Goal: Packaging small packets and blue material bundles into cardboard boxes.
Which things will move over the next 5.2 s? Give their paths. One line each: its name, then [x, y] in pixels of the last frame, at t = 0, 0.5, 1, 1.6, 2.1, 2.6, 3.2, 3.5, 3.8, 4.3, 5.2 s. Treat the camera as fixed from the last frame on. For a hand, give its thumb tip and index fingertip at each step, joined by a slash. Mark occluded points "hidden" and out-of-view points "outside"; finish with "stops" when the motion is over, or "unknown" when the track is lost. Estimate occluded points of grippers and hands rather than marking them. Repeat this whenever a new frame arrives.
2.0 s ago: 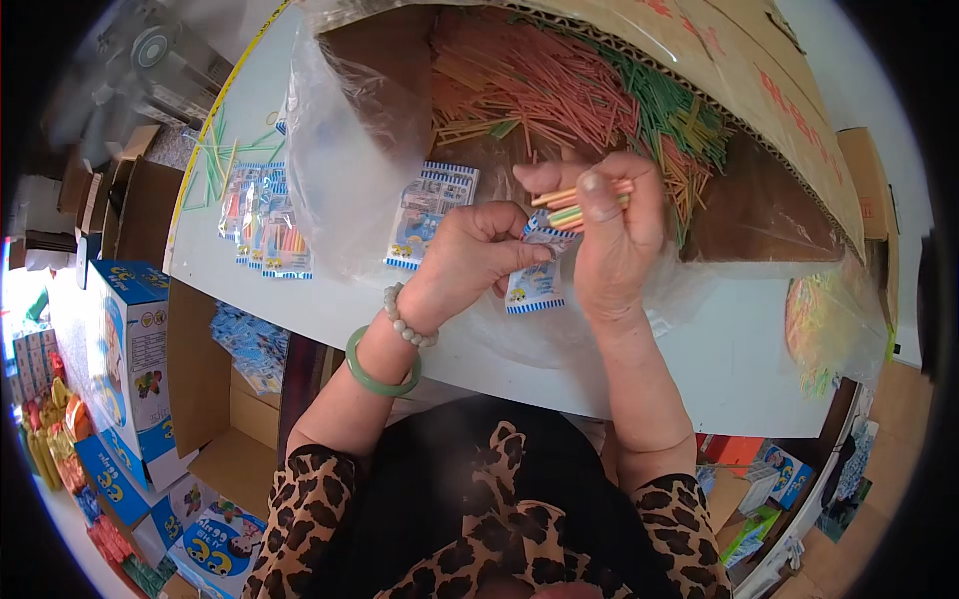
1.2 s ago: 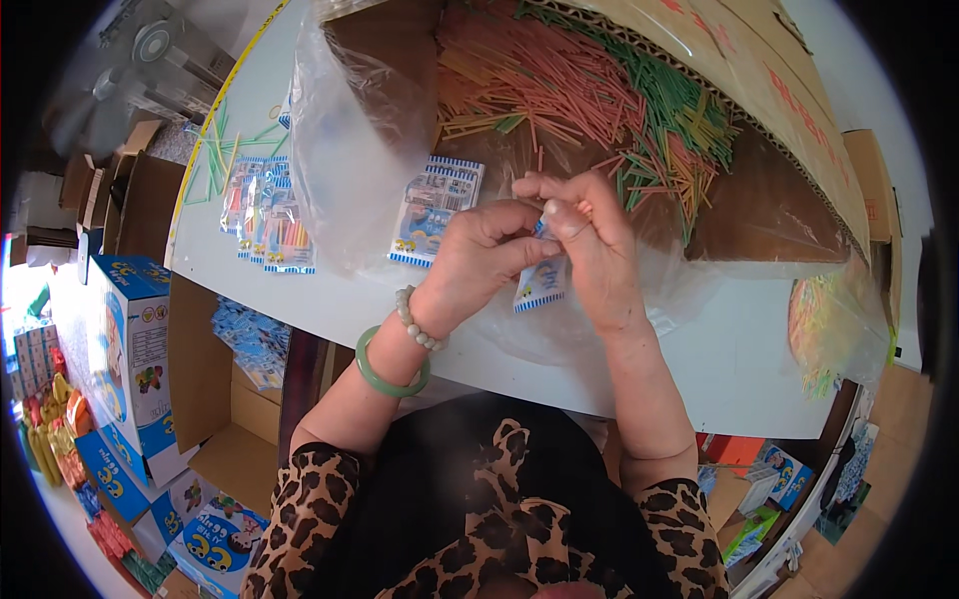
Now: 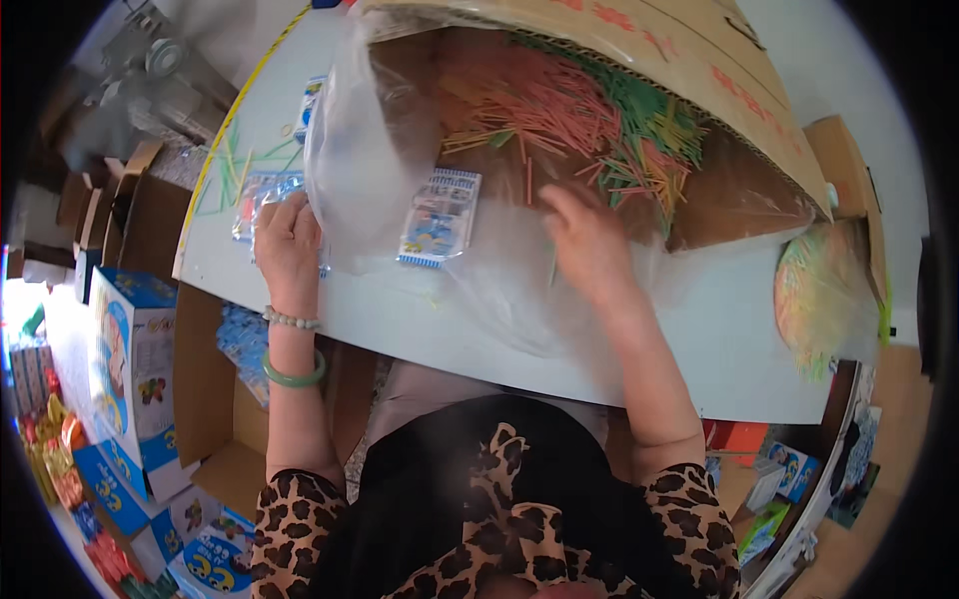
blue and white plastic packet: [300, 235] [321, 236] stops
blue and white plastic packet: [441, 217] [441, 217] [441, 217] [441, 217] [441, 217] [458, 210] [429, 193] [472, 217] [479, 227] [496, 240] [514, 246]
bunch of colored candy straws: hidden hidden hidden [587, 156] [591, 155] [610, 152] [656, 152] [587, 180] [602, 175] [554, 162] [556, 190]
left hand: [307, 214]/[301, 203] [556, 317]/[558, 308] [578, 325]/[579, 324] [564, 158]/[561, 137] [560, 172]/[569, 144] [453, 198]/[424, 191] [426, 200]/[413, 195] [458, 190]/[468, 178] [468, 200]/[480, 202] [496, 222]/[475, 228] [513, 239]/[506, 242]
right hand: [554, 220]/[548, 193] [630, 185]/[638, 154] [642, 164]/[647, 153] [573, 159]/[566, 142] [581, 152]/[578, 146] [595, 149]/[597, 146] [654, 136]/[656, 134] [578, 176]/[579, 172] [583, 171]/[584, 167] [554, 141]/[553, 136] [548, 178]/[556, 169]

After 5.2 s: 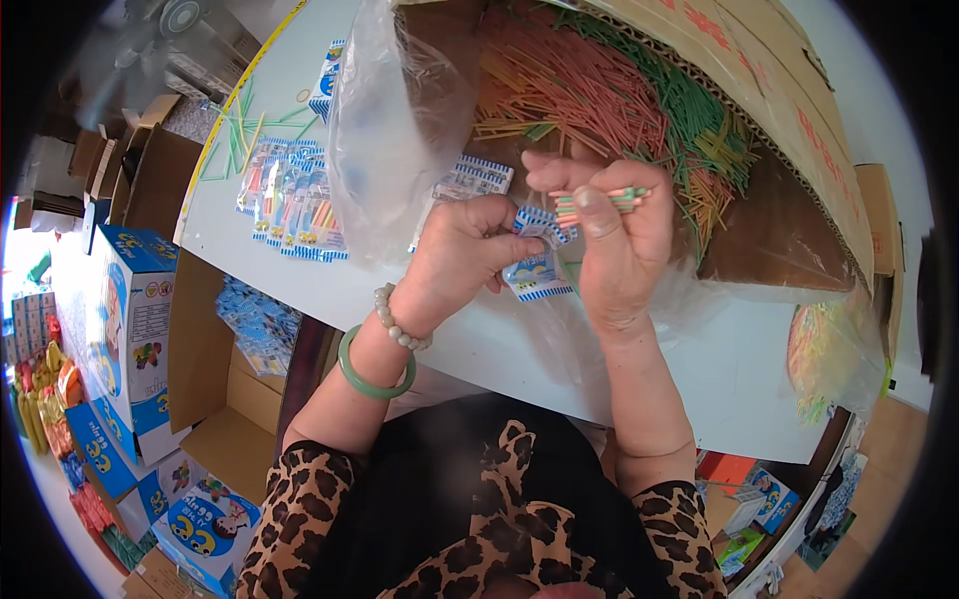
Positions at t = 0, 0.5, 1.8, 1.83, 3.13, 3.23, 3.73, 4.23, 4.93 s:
blue and white plastic packet: [536, 256] [549, 257] [493, 299] [491, 300] [315, 213] stops
bunch of colored candy straws: [596, 205] [575, 209] hidden hidden hidden hidden hidden hidden hidden
left hand: [535, 245]/[526, 247] [542, 251]/[544, 240] [484, 345]/[500, 268] [484, 341]/[499, 268] [577, 323]/[591, 307] [571, 313]/[585, 303] [591, 315]/[601, 306] [589, 319]/[591, 315] [613, 177]/[613, 166]
right hand: [590, 190]/[600, 179] [571, 203]/[560, 208] [536, 316]/[540, 318] [533, 319]/[536, 321] [636, 213]/[628, 185] [640, 206]/[641, 179] [603, 159]/[623, 120] [639, 140]/[643, 129] [590, 189]/[591, 167]

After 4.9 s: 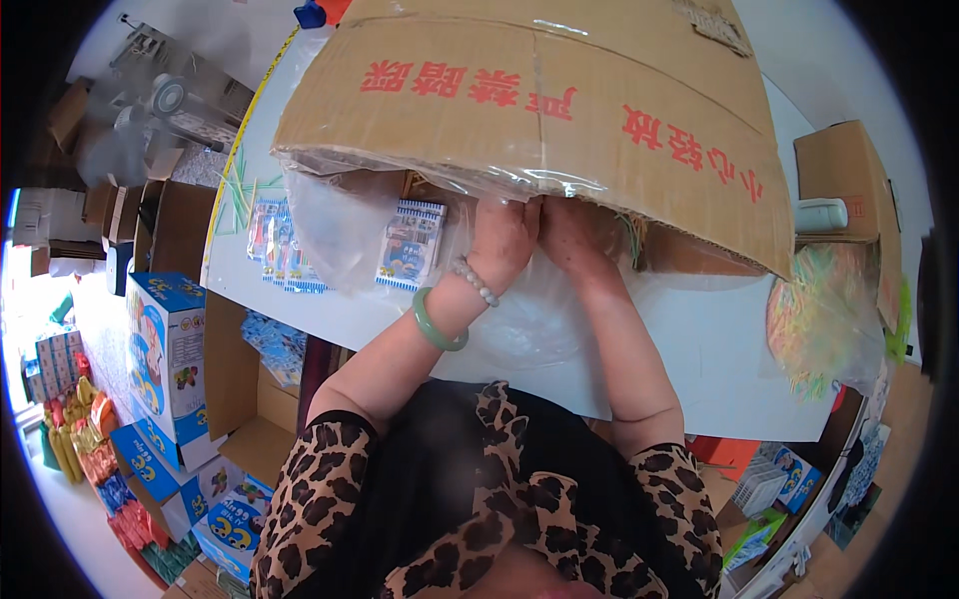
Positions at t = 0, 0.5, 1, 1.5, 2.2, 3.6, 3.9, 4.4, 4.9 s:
blue and white plastic packet: [411, 244] [411, 244] [424, 240] [414, 247] [455, 232] [465, 244] [462, 234] [456, 240] [451, 255]
bunch of colored candy straws: hidden hidden [570, 211] hidden hidden hidden hidden hidden [552, 239]
left hand: [535, 194]/[537, 183] [424, 241]/[389, 216] [420, 240]/[404, 236] [400, 234]/[400, 228] [407, 229]/[401, 223] [465, 243]/[461, 242] [463, 229]/[466, 208] [454, 231]/[457, 227] [458, 245]/[444, 250]
right hand: [529, 203]/[530, 183] [545, 205]/[543, 186] [549, 202]/[552, 192] [571, 176]/[568, 172] [485, 226]/[490, 232] [522, 213]/[521, 208] [528, 204]/[527, 205] [489, 233]/[484, 207] [544, 212]/[538, 216]

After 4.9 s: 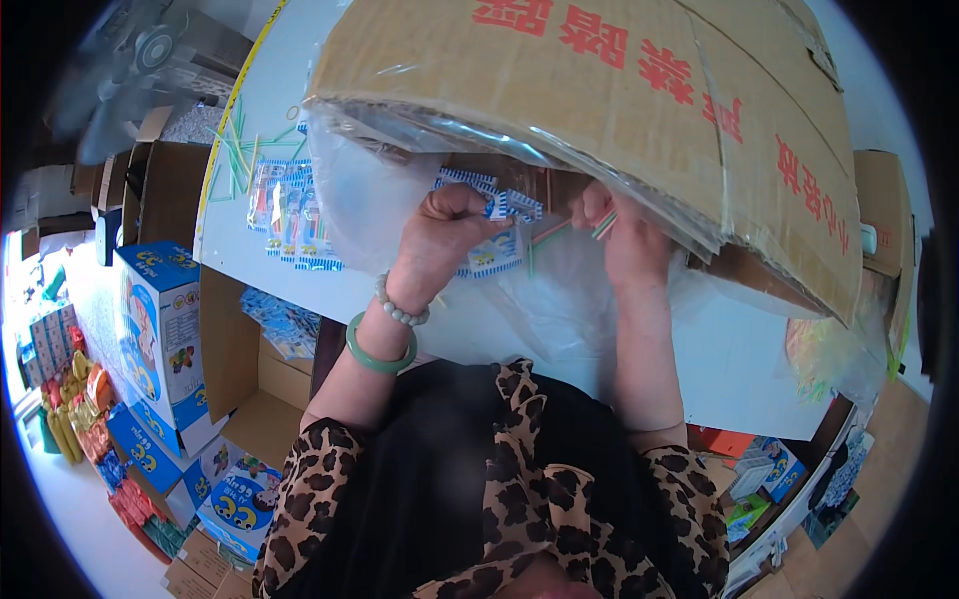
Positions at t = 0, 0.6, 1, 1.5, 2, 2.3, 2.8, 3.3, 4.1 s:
blue and white plastic packet: [499, 235] [531, 250] [527, 253] [537, 248] [519, 231] [507, 246] [317, 258] [318, 231] [318, 231]
bunch of colored candy straws: [605, 223] [572, 212] [570, 223] [575, 208] hidden hidden hidden hidden hidden
left hand: [505, 223]/[490, 228] [534, 235]/[529, 231] [530, 241]/[527, 235] [533, 227]/[540, 207] [492, 214]/[516, 200] [474, 255]/[500, 226] [312, 232]/[316, 227] [553, 312]/[553, 294] [554, 293]/[547, 296]
right hand: [600, 193]/[590, 195] [583, 192]/[583, 173] [590, 196]/[582, 181] [578, 197]/[579, 183] [542, 243]/[538, 200] [548, 256]/[543, 245] [547, 263]/[537, 243] [637, 209]/[621, 188] [554, 96]/[561, 66]

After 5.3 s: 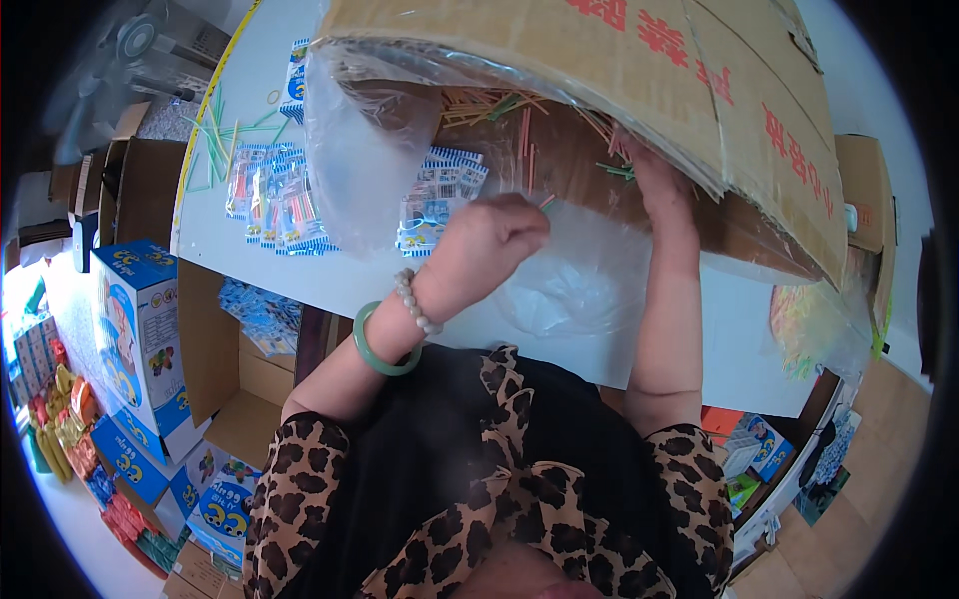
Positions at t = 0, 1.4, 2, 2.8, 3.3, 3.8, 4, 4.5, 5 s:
blue and white plastic packet: [442, 199] [446, 195] [505, 210] [502, 219] [526, 224] [523, 232] [521, 231] [511, 214] [494, 219]
bunch of colored candy straws: [619, 142] hidden hidden [581, 212] [569, 190] [572, 194] [569, 200] [534, 189] hidden
left hand: [544, 240]/[543, 230] [434, 201]/[400, 195] [494, 202]/[493, 205] [502, 218]/[480, 222] [533, 223]/[513, 223] [536, 224]/[518, 225] [535, 221]/[521, 222] [504, 197]/[521, 194] [488, 224]/[506, 214]
right hand: [624, 129]/[643, 113] [563, 151]/[567, 130] [525, 203]/[522, 189] [578, 177]/[567, 175] [600, 168]/[590, 149] [594, 163]/[586, 164] [584, 163]/[575, 168] [538, 232]/[538, 172] [543, 230]/[544, 230]

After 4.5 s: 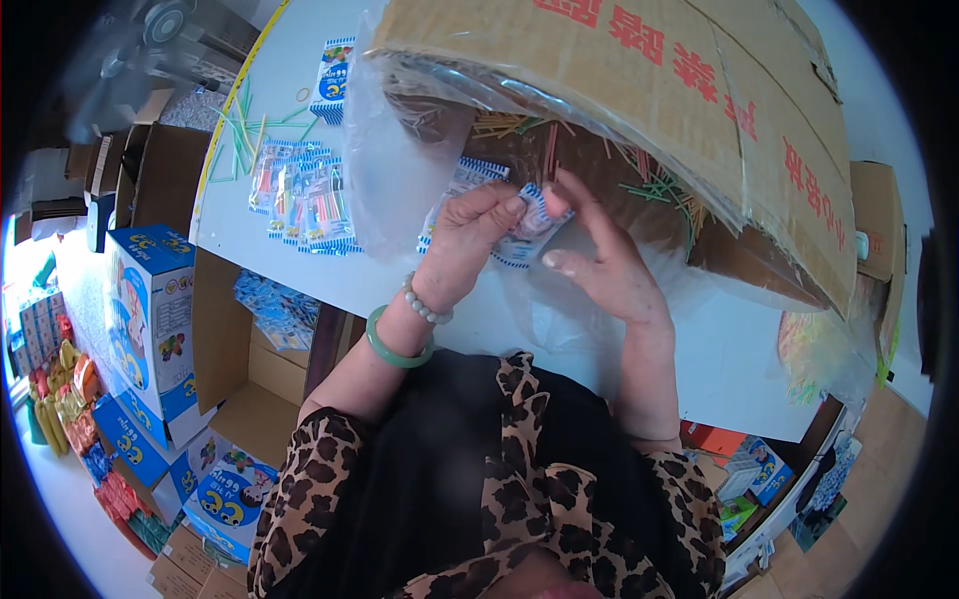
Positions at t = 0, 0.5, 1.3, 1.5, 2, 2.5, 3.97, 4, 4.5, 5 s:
blue and white plastic packet: [529, 226] [516, 227] [325, 222] stops
blue and white plastic packet: [462, 189] [462, 189] [462, 189] [467, 206] [472, 211] [531, 228] [557, 222] [562, 211] [609, 208] [577, 202]
left hand: [522, 209]/[538, 206] [507, 235]/[524, 226] [452, 253]/[429, 241] [458, 201]/[427, 194] [434, 206]/[427, 203] [512, 219]/[520, 218] [542, 230]/[546, 202] [549, 214]/[552, 180] [600, 190]/[602, 180] [550, 181]/[555, 172]
right hand: [553, 244]/[555, 186] [558, 243]/[559, 243] [498, 215]/[515, 218] [490, 218]/[509, 222] [493, 225]/[505, 223] [620, 136]/[637, 107] [614, 156]/[628, 127] [603, 162]/[618, 134] [586, 186]/[592, 166] [589, 189]/[594, 172]

